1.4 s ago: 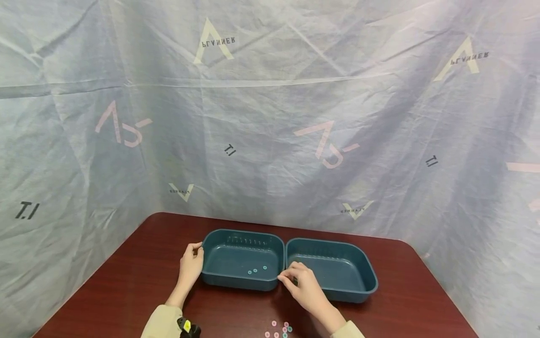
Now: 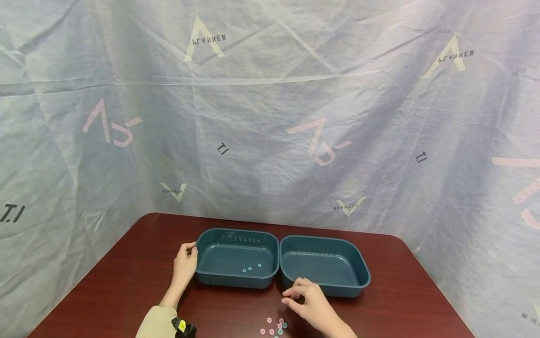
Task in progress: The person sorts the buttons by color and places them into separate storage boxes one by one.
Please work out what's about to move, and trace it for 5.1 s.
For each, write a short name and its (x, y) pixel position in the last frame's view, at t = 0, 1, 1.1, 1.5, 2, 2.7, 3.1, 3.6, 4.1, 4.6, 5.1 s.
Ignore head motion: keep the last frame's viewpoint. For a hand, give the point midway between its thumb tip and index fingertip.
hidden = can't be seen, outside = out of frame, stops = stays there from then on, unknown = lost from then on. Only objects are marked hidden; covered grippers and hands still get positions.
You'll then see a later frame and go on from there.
small light blue button: (285, 325) (285, 325) (285, 325) (285, 325) (284, 324) (286, 324) (289, 320) (289, 307) (281, 292) (272, 277) (264, 266)
right hand: (283, 300) (285, 325) (285, 326) (284, 329) (283, 327) (288, 324) (290, 320) (290, 306) (281, 291) (273, 275) (266, 265)

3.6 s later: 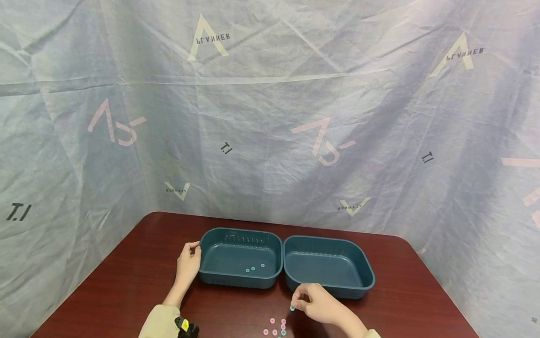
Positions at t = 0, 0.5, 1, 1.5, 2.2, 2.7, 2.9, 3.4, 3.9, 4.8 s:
small light blue button: (292, 308) (284, 293) (275, 277) (267, 266) (262, 262) (259, 261) (258, 260) (258, 261) (257, 270) (257, 270)
right hand: (293, 307) (284, 292) (276, 276) (269, 266) (264, 260) stops

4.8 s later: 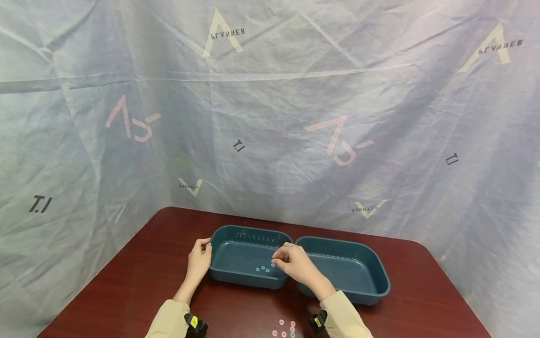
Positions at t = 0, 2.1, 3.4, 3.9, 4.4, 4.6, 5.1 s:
right hand: (273, 262) (283, 307) (293, 334) (291, 337) outside (293, 337) (295, 331)

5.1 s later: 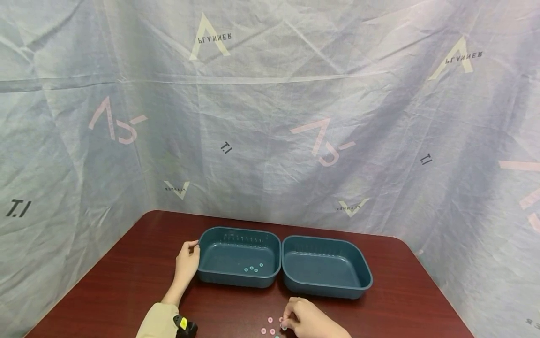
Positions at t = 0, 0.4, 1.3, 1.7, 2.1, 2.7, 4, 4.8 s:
small light blue button: (284, 329) (286, 320) (279, 287) (275, 273) (271, 268) (268, 262) (264, 256) (266, 268)
right hand: (284, 327) (286, 318) (280, 287) (275, 273) (272, 268) (270, 261) (266, 256) (264, 256)

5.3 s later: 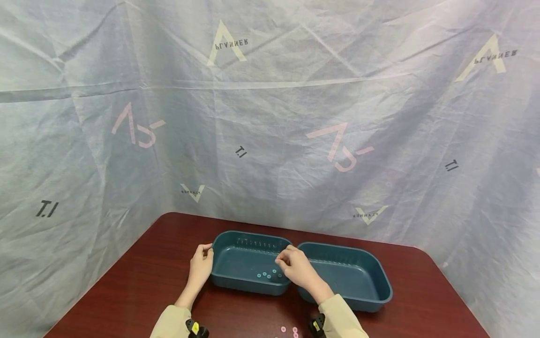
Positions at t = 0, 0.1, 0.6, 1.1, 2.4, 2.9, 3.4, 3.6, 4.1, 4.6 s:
right hand: (276, 263) (276, 264) (278, 271) (279, 279) (283, 309) (287, 323) outside outside outside outside

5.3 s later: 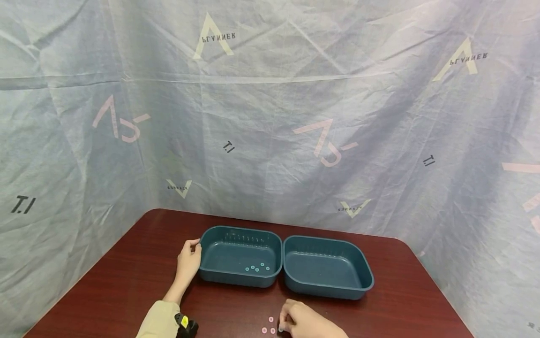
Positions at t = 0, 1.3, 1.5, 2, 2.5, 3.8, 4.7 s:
small light blue button: (280, 330) (273, 281) (271, 276) (266, 263) (259, 256) (248, 250) (249, 263)
right hand: (283, 330) (276, 281) (275, 275) (269, 263) (264, 255) (253, 250) (251, 251)

